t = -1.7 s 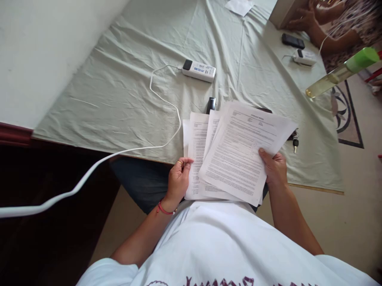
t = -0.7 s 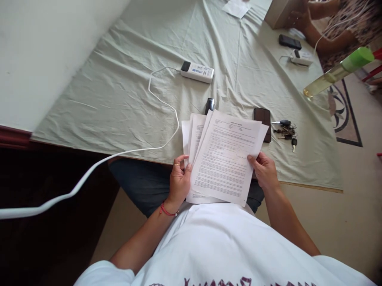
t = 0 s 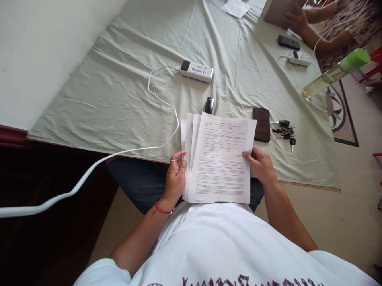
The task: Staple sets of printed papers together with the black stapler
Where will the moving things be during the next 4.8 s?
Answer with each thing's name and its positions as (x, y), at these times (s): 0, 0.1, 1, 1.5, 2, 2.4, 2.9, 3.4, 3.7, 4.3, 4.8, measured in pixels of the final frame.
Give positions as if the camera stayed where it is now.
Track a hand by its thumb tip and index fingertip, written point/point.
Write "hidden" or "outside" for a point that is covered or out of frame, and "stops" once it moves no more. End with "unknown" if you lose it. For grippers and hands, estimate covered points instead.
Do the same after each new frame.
stack of printed papers: (219, 159) (219, 158) (219, 159) (225, 159) (220, 160) (220, 162) (227, 144) (264, 117) (256, 109) (248, 115) (233, 147)
left hand: (185, 160)/(185, 154) (186, 160)/(185, 154) (188, 160)/(183, 152) (191, 158)/(191, 161) (195, 160)/(192, 159) (199, 168)/(198, 168) (200, 171)/(201, 165) (210, 148)/(206, 148) (217, 134)/(209, 114) (214, 151)/(215, 135) (216, 157)/(221, 158)
right hand: (242, 152)/(241, 150) (244, 151)/(246, 150) (244, 150)/(245, 151) (252, 148)/(253, 149) (243, 148)/(244, 148) (242, 150)/(245, 141) (245, 156)/(241, 149) (252, 149)/(253, 137) (255, 142)/(256, 133) (246, 147)/(248, 131) (247, 155)/(243, 153)

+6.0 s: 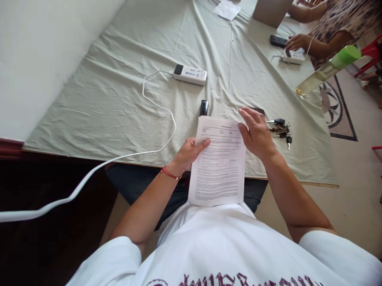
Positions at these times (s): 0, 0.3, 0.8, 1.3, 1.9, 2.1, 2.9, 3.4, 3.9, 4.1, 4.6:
black stapler: (204, 109) (204, 109) (204, 109) (204, 109) (204, 109) (204, 109) (204, 109) (204, 109) (200, 116) hidden hidden
left hand: (212, 140)/(215, 142) (207, 133)/(213, 140) (206, 130)/(216, 135) (206, 129)/(212, 136) (201, 146)/(201, 153) (201, 144)/(202, 151) (194, 147)/(197, 153) (193, 147)/(195, 155) (193, 147)/(195, 156) (193, 147)/(196, 155) (197, 155)/(197, 164)
right hand: (239, 123)/(235, 111) (230, 127)/(225, 124) (221, 120)/(213, 114) (216, 119)/(214, 127) (207, 124)/(206, 131) (208, 123)/(206, 127) (209, 120)/(208, 125) (200, 96)/(200, 92) (184, 99)/(188, 95) (184, 98)/(187, 98) (185, 99)/(189, 101)

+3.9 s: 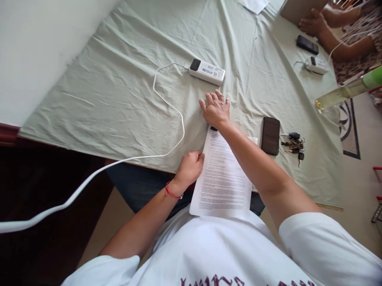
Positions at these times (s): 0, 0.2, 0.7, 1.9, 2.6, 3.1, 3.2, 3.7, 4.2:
stack of printed papers: (224, 172) (225, 174) (226, 174) (225, 183) (230, 185) (231, 181) (233, 183) (237, 179) (234, 176)
black stapler: (214, 122) hidden hidden (222, 125) stops
left hand: (203, 154)/(204, 164) (203, 154)/(205, 163) (207, 164)/(205, 172) (208, 182)/(202, 184) (217, 198)/(217, 195) (217, 192)/(215, 189) (213, 188)/(214, 188) (212, 190)/(210, 187) (213, 188)/(211, 183)
right hand: (199, 100)/(203, 95) (199, 100)/(202, 98) (200, 101)/(203, 102) (250, 197)/(251, 203) (250, 202)/(244, 193) (252, 197)/(247, 189) unknown

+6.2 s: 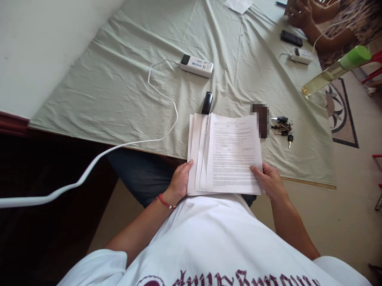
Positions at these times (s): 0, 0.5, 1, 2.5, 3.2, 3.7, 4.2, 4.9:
stack of printed papers: (227, 154) (224, 155) (223, 154) (218, 154) (232, 167) (228, 160) (233, 144) (235, 109)
left hand: (197, 160)/(197, 164) (197, 159)/(201, 162) (198, 160)/(200, 163) (207, 166)/(208, 163) (220, 174)/(222, 171) (215, 173)/(217, 168) (214, 162)/(214, 161) (211, 120)/(208, 104)
right hand: (250, 165)/(248, 161) (247, 167)/(243, 161) (247, 165)/(245, 163) (244, 163)/(246, 160) (251, 164)/(249, 160) (245, 172)/(238, 170) (246, 157)/(244, 151) (241, 133)/(246, 117)

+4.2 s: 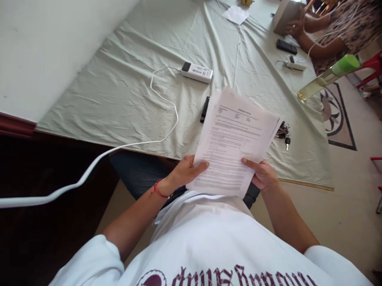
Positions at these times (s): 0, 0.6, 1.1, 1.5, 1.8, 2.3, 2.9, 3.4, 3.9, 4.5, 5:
stack of printed papers: (232, 146) (233, 113) (240, 113) (226, 144) (220, 146) (217, 147) (218, 147) (220, 150) (219, 151) stops
left hand: (213, 163)/(214, 162) (211, 123)/(208, 108) (212, 130)/(213, 124) (207, 134)/(213, 134) (209, 130)/(212, 131) (203, 131)/(208, 131) (208, 132)/(214, 135) (207, 130)/(215, 136) (208, 129)/(214, 139) (207, 124)/(208, 138) (208, 124)/(214, 132)
right hand: (244, 159)/(243, 153) (240, 135)/(244, 120) (242, 135)/(242, 123) (239, 147)/(236, 143) (239, 149)/(234, 152) (238, 148)/(235, 149) (231, 118)/(223, 110) (218, 113)/(213, 109) (214, 114)/(208, 111) (213, 111)/(212, 116) (213, 113)/(206, 112)

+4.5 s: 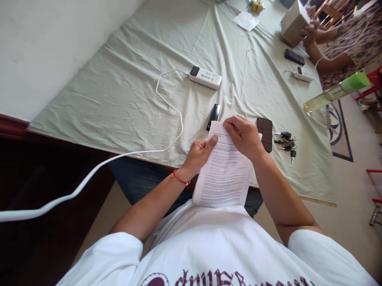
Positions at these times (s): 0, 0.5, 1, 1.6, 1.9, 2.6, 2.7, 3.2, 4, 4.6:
left hand: (218, 137)/(217, 150) (219, 137)/(223, 145) (223, 137)/(221, 148) (219, 135)/(219, 141) unknown
right hand: (225, 124)/(222, 128) (225, 126)/(216, 123) (226, 128)/(214, 120) (224, 125)/(226, 133) (217, 129)/(220, 137) (220, 123)/(220, 130) (220, 124)/(220, 130) (225, 121)/(222, 119) (203, 109)/(201, 108) (206, 112)/(201, 107)

